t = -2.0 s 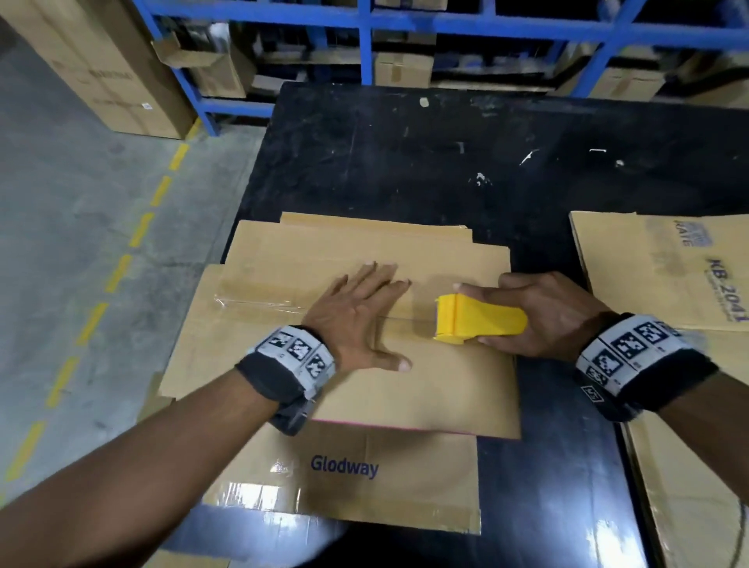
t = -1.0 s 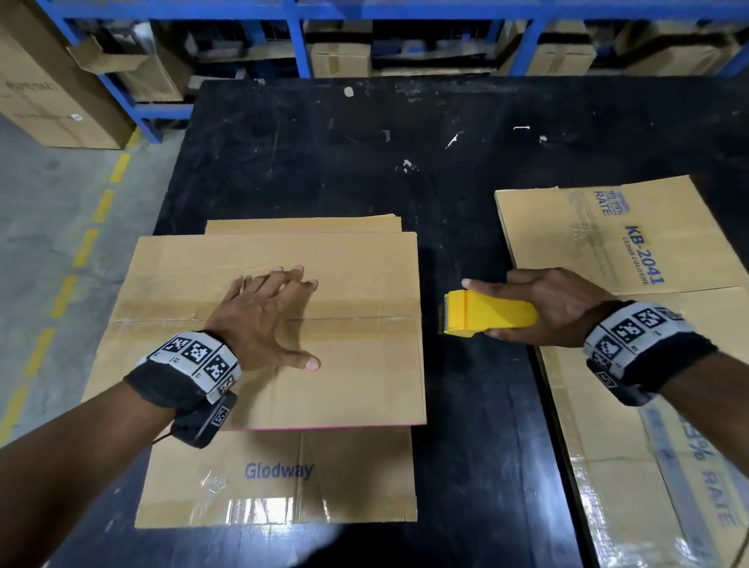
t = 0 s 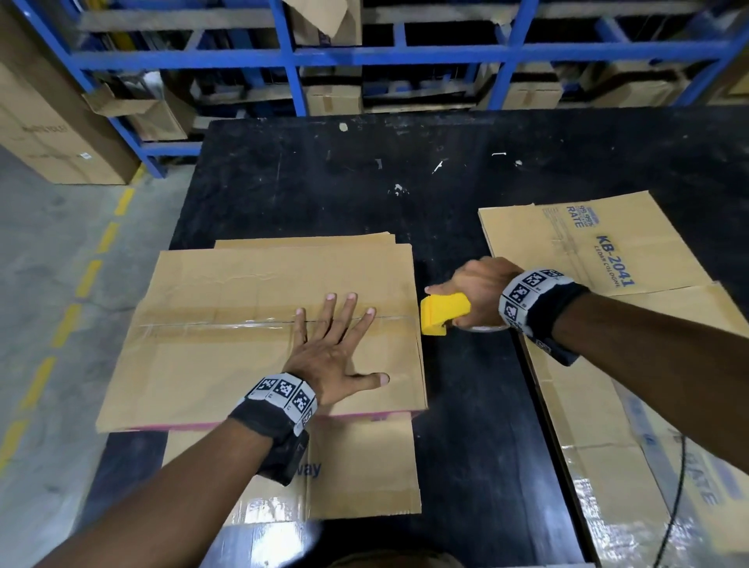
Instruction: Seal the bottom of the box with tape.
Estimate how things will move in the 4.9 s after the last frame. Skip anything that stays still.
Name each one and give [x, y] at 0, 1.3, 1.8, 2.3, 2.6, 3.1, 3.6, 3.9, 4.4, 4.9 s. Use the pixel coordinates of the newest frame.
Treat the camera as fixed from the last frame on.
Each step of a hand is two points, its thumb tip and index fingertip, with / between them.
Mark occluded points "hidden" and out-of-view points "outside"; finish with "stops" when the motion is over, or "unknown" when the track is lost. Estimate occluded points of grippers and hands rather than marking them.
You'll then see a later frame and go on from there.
cardboard box with pink stripe: [275, 340] [283, 345] [283, 345] [283, 345] [283, 345] [283, 345] [273, 339] [265, 339] [258, 351] [263, 357]
yellow tape dispenser: [445, 312] [396, 297] [395, 294] [394, 300] [392, 287] [392, 290] [392, 291] [392, 293] [396, 383] [400, 498]
left hand: [388, 378]/[370, 309] [394, 253]/[397, 250] [391, 254]/[407, 242] [393, 222]/[403, 207] [394, 229]/[404, 215] [391, 242]/[402, 229] [377, 229]/[391, 215] [359, 351]/[379, 270] [358, 347]/[385, 264] [358, 348]/[389, 281]
right hand: [453, 317]/[426, 283] [374, 318]/[426, 273] [374, 313]/[428, 269] [367, 314]/[414, 271] [370, 296]/[412, 261] stops

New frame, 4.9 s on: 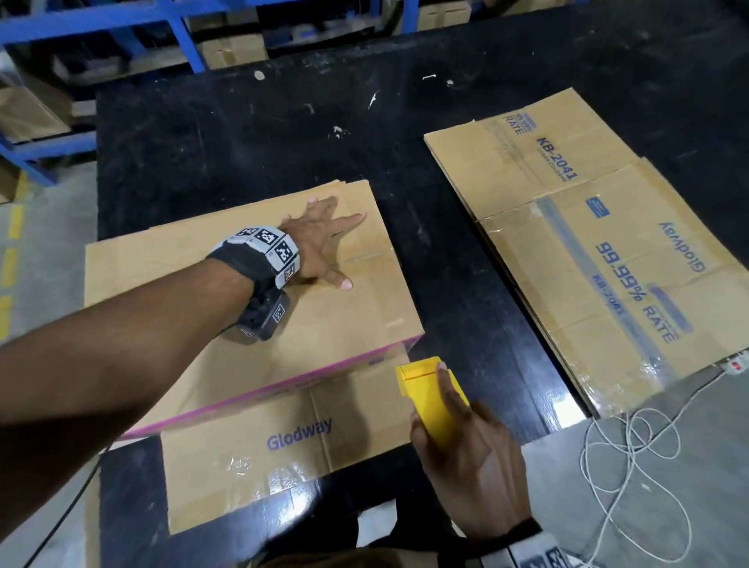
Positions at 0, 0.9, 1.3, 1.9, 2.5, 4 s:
cardboard box with pink stripe: [252, 322] [240, 308] stops
yellow tape dispenser: [433, 401] [411, 349] [229, 315] outside [10, 290] [108, 344]
left hand: [347, 288]/[361, 215] [367, 280]/[380, 260] [211, 250]/[229, 227] [35, 192]/[54, 167] [99, 227]/[113, 204] [128, 379]/[148, 379]
right hand: [416, 423]/[442, 363] [397, 385]/[429, 310] [214, 356]/[243, 266] outside outside/[32, 247] [68, 373]/[119, 297]

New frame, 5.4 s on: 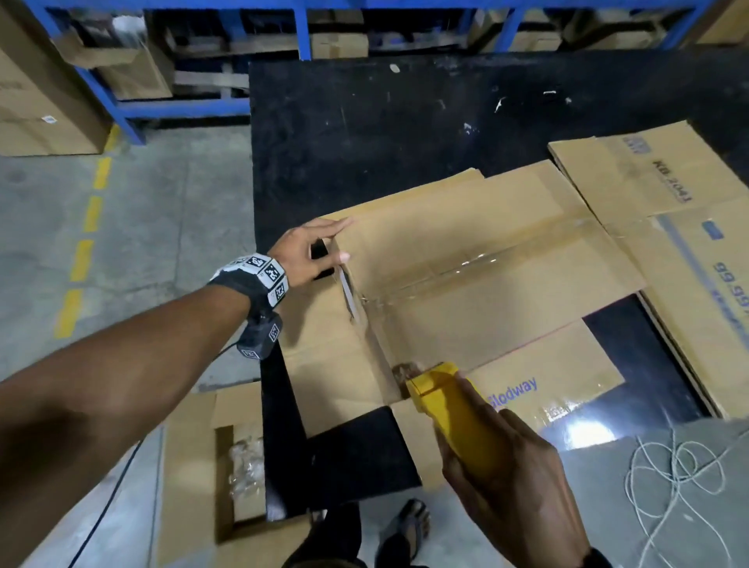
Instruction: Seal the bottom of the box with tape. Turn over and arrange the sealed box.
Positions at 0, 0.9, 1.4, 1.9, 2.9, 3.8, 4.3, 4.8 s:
cardboard box with pink stripe: [468, 281] [476, 286] [477, 286] [435, 288] [430, 284] [436, 280] [433, 288] [440, 174]
yellow tape dispenser: [454, 416] [451, 457] [464, 495] [551, 326] [650, 319] [662, 297] stops
left hand: [347, 256]/[351, 220] [338, 246]/[353, 223] [433, 399]/[455, 340] [371, 389]/[399, 319] [581, 331]/[575, 274] [379, 203]/[324, 175] [378, 227]/[319, 189] [377, 73]/outside
right hand: [447, 457]/[459, 373] [444, 499]/[454, 412] [460, 536]/[455, 458] [519, 316]/[528, 286] [636, 324]/[636, 320] [521, 185]/[542, 150] [491, 205]/[519, 174] [548, 51]/[599, 2]

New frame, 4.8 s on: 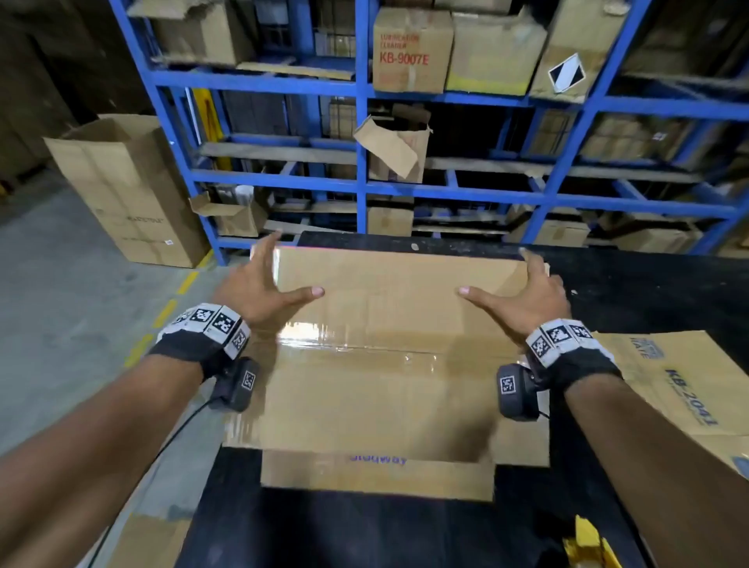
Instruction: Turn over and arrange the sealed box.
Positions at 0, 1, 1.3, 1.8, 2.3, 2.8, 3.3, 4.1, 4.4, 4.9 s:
cardboard box with pink stripe: [392, 357] [402, 338] [405, 325] [380, 372] [381, 381] [377, 376] [390, 378] [406, 378] [399, 367] [406, 313]
left hand: [322, 287]/[280, 232] [331, 389]/[282, 309] [309, 387]/[241, 305] [259, 454]/[257, 408] [248, 500]/[258, 432] [240, 388]/[206, 335] [263, 387]/[239, 330] [255, 376]/[248, 353] [251, 362]/[262, 349] [282, 294]/[282, 276]
right hand: [461, 288]/[521, 252] [477, 375]/[537, 314] [477, 387]/[574, 312] [492, 470]/[517, 409] [515, 517]/[505, 466] [480, 432]/[465, 378] [472, 403]/[485, 388] [521, 479]/[568, 389] [526, 428]/[575, 379] [525, 339]/[538, 297]

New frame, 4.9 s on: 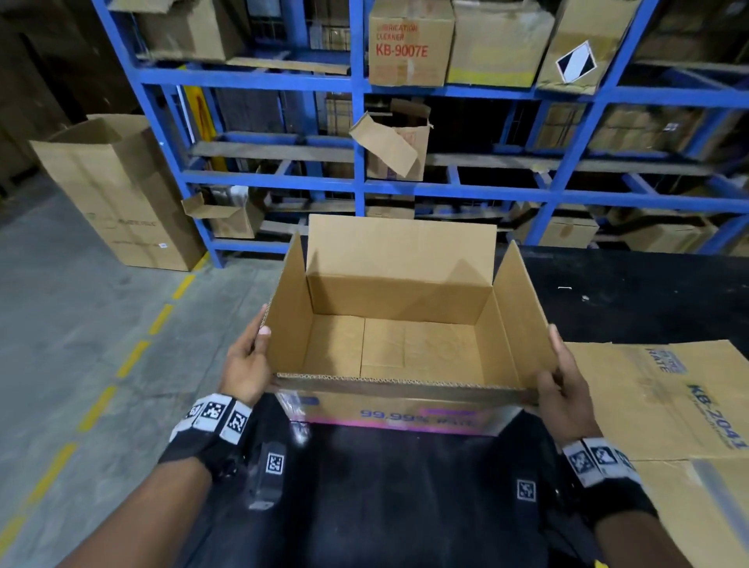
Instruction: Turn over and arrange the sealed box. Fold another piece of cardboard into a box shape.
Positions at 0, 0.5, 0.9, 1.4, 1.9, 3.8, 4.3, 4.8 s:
cardboard box with pink stripe: [404, 340] [393, 278] [391, 272] [362, 259] stops
cardboard box with grey stripe: [673, 433] [673, 433] [673, 433] [673, 433] outside hidden hidden hidden
left hand: [265, 323]/[265, 302] [295, 244]/[293, 235] [349, 245]/[343, 222] [639, 520]/[657, 513] outside/[639, 532] unknown
right hand: [538, 371]/[552, 324] [500, 272]/[514, 235] [544, 298]/[563, 278] outside outside unknown

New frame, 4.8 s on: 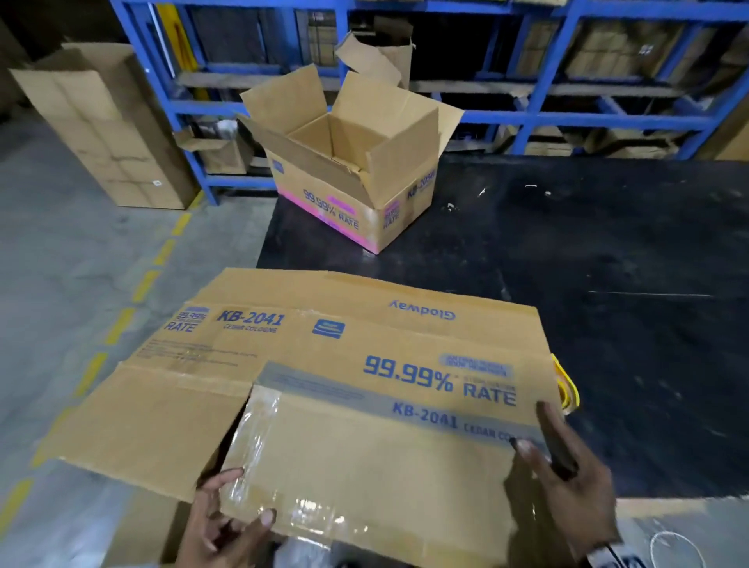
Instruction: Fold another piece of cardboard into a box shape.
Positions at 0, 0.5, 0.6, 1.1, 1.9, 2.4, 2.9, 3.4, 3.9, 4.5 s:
cardboard box with pink stripe: [351, 164] [351, 164] [351, 164] [351, 164] [348, 154] [360, 141] [366, 109] stops
cardboard box with grey stripe: hidden [340, 319] [342, 319] [348, 317] [337, 315] [337, 315] [337, 319] [341, 316] [382, 249] [378, 250]

